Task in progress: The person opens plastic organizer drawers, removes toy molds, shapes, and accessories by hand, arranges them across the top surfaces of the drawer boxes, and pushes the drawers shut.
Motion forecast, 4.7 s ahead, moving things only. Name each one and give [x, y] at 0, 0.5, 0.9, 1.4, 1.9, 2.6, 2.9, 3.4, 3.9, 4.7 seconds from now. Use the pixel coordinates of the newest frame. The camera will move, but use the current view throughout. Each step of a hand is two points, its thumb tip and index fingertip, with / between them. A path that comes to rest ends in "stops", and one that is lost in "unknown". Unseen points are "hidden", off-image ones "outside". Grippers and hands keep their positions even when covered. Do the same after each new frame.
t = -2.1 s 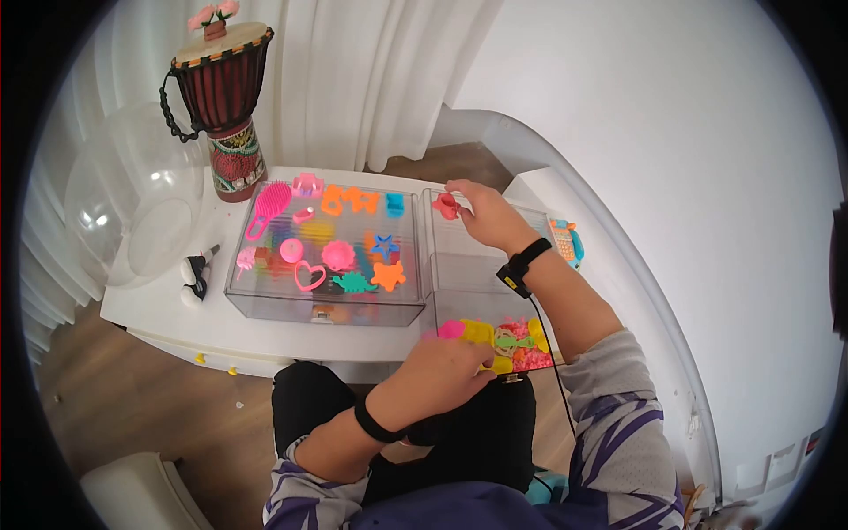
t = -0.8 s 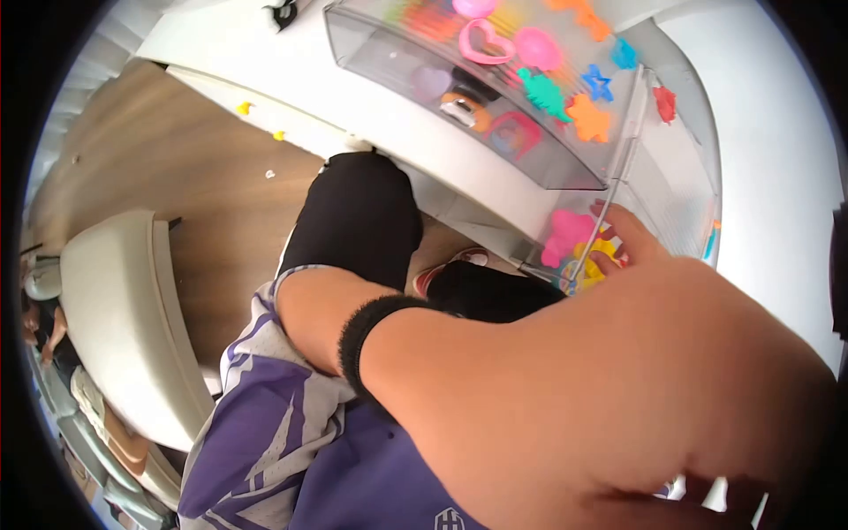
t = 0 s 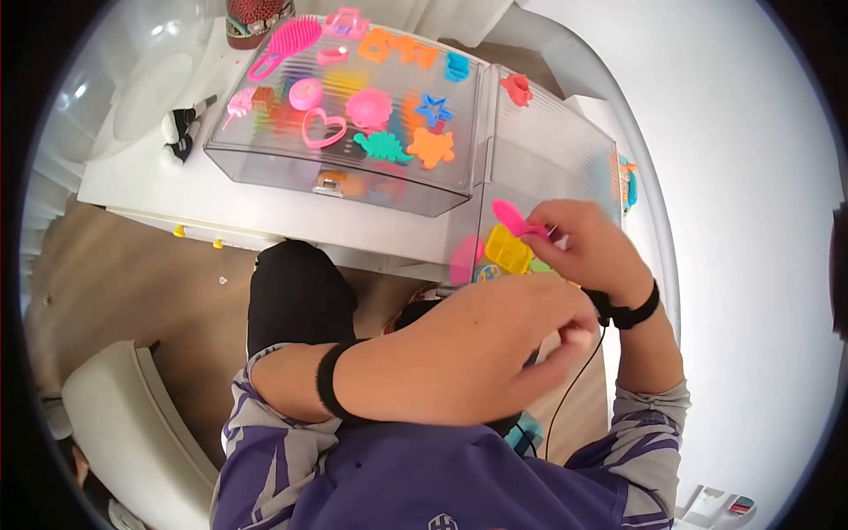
pink oblong mold: [517, 221] [572, 146] [551, 132] [556, 124] [548, 111] stops
yellow rectangular mold: [507, 249] [507, 249] [507, 249] [507, 249] [507, 249] [507, 249] [507, 249] [506, 247] [557, 255] [586, 164]
small pale pink piece: [578, 337] [544, 226] [540, 222] [537, 257] [536, 263] [534, 266] [532, 231] [527, 219] [526, 221] [529, 226]
left hand: [572, 359]/[592, 332] [546, 232]/[545, 219] [541, 227]/[541, 217] [537, 261]/[536, 252] [532, 269]/[533, 257] [533, 272]/[532, 260] [533, 245]/[536, 231] [527, 226]/[529, 207] [527, 229]/[529, 210] [529, 235]/[532, 218]
right hand: [531, 241]/[534, 228] [563, 145]/[578, 143] [559, 132]/[562, 122] [558, 143]/[572, 132] [552, 135]/[553, 121] [551, 126]/[557, 115] [576, 126]/[579, 125] [508, 261]/[512, 222] [560, 256]/[564, 241] [589, 186]/[590, 175]

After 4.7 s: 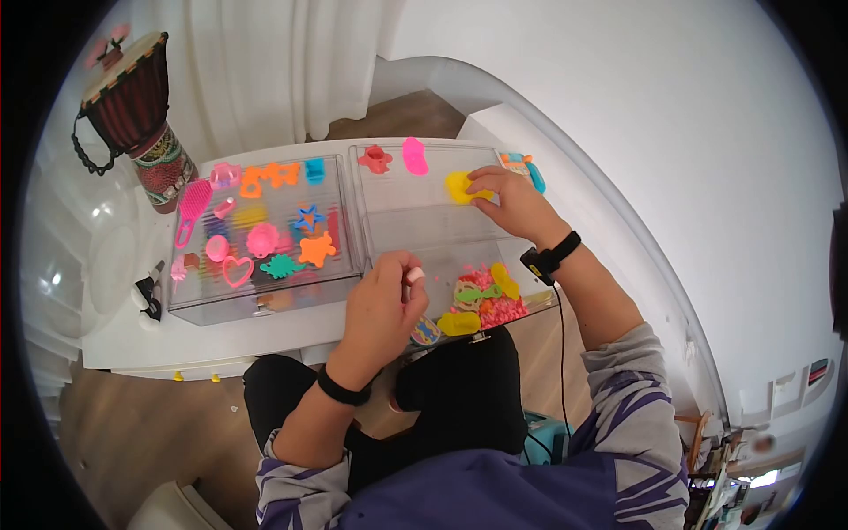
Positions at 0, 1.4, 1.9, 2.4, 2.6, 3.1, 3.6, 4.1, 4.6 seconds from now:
yellow rectangular mold: [465, 187] [456, 161] stops
white patterned mold: hidden [468, 296] [467, 272] [509, 201] [498, 197] [486, 163] stops
green toy knife: [478, 294] [478, 294] [478, 294] [478, 294] [478, 294] [478, 294] [478, 294] [478, 294] [460, 283]
right hand: [475, 205]/[471, 195] [474, 307]/[460, 287] [470, 283]/[470, 273] [509, 205]/[504, 191] [504, 213]/[497, 191] [492, 179]/[486, 158] [487, 253]/[483, 250] [486, 296]/[479, 281] [486, 292]/[479, 277]

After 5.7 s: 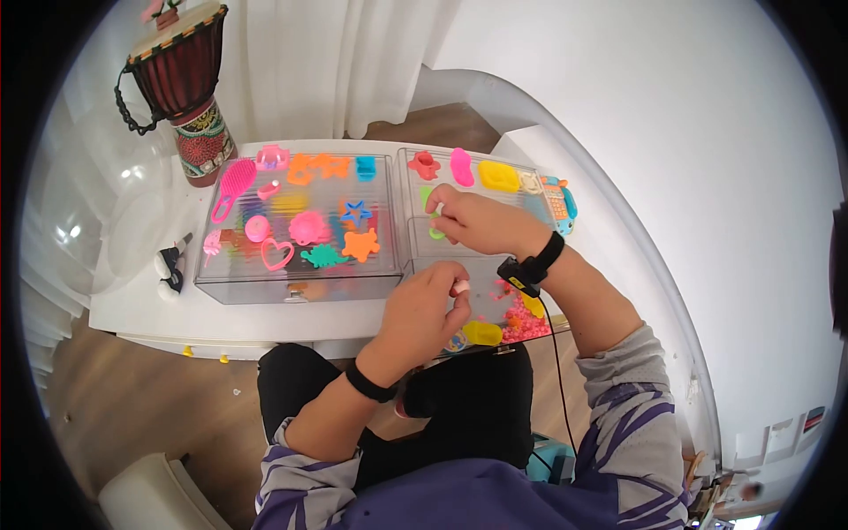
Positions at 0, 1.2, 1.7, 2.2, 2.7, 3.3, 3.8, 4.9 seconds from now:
yellow oblong mold: [531, 303] [522, 297] [525, 296] [468, 218] [458, 208] stops
small red-orange toy: hidden hidden hidden hidden hidden hidden [501, 284] [488, 210]
right hand: [433, 223]/[435, 212] [528, 314]/[521, 284] [530, 303]/[517, 292] [468, 229]/[465, 215] [463, 234]/[461, 206] [502, 301]/[508, 293] [506, 293]/[506, 282] [497, 216]/[484, 204]

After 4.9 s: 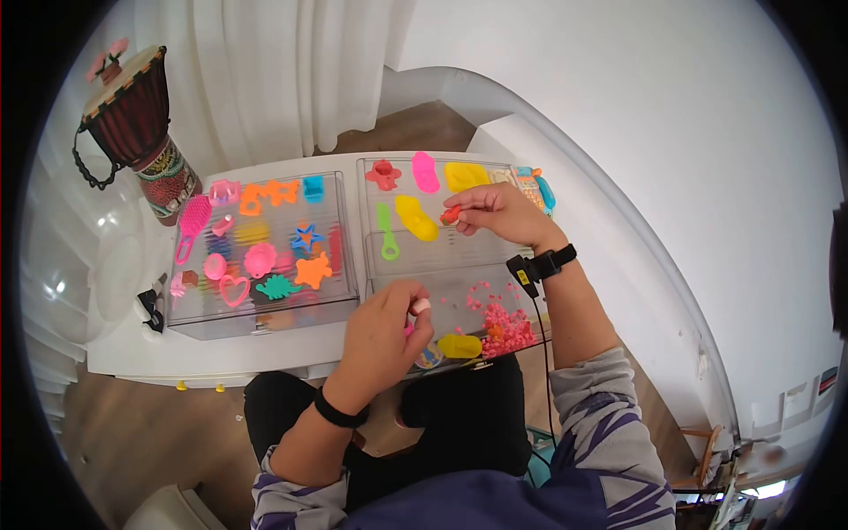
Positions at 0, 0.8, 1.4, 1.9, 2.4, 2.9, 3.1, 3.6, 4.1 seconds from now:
yellow oblong mold: [460, 346] [460, 346] [460, 346] [460, 346] [467, 346] [453, 210] [436, 225] [450, 211] [451, 219]
small red-orange toy: [450, 215] [445, 208] [483, 257] [493, 330] stops
right hand: [460, 220]/[445, 208] [455, 213]/[448, 204] [478, 212]/[466, 226] [469, 288]/[467, 293] [468, 341]/[459, 332] [455, 206]/[441, 196] [441, 219]/[420, 211] [448, 208]/[425, 200] [435, 244]/[423, 222]

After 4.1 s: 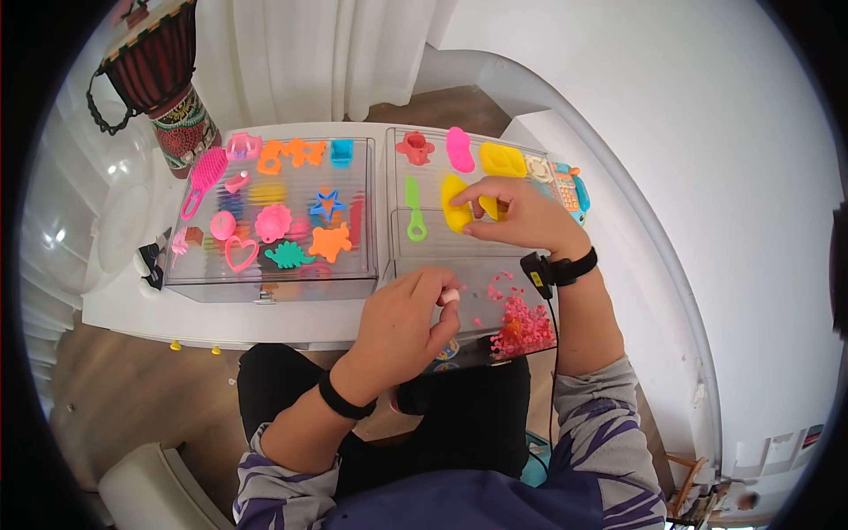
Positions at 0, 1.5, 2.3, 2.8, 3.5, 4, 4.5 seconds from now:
blue patterned egg-shaped stamp: [448, 350] [448, 350] [448, 350] [448, 350] [470, 342] [484, 336] [449, 348]
right hand: [468, 230]/[458, 204] [490, 187]/[480, 180] [477, 197]/[484, 185] [503, 222]/[508, 218] [463, 349]/[445, 329] [500, 339]/[495, 315] [474, 351]/[462, 330]

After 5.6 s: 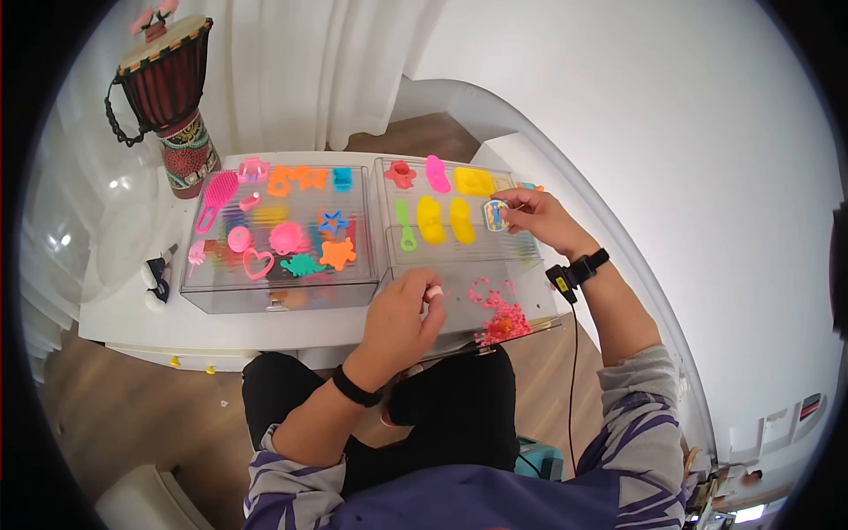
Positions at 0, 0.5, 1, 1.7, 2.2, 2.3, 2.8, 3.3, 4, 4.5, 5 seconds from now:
pink oblong mold: [421, 315] [421, 315] [421, 315] [422, 331] [481, 266] [517, 195] [516, 214] stops
small pale pink piece: [435, 291] [433, 292] [412, 281] [415, 283] [417, 284] [417, 283] [417, 282] [417, 283] [427, 273] [435, 282] [437, 290]
left hand: [438, 297]/[435, 285] [437, 298]/[435, 286] [412, 282]/[417, 275] [413, 283]/[419, 275] [417, 285]/[419, 276] [417, 284]/[419, 275] [417, 284]/[421, 277] [416, 284]/[420, 275] [426, 283]/[426, 263] [432, 289]/[430, 275] [435, 292]/[430, 289]
right hand: [499, 211]/[491, 200] [495, 206]/[490, 203] [486, 277]/[476, 276] [426, 341]/[410, 317] [502, 285]/[498, 266] [517, 231]/[518, 216] [519, 222]/[528, 226] [527, 221]/[531, 230] [463, 305]/[467, 300] [443, 304]/[447, 280] [435, 303]/[433, 281]

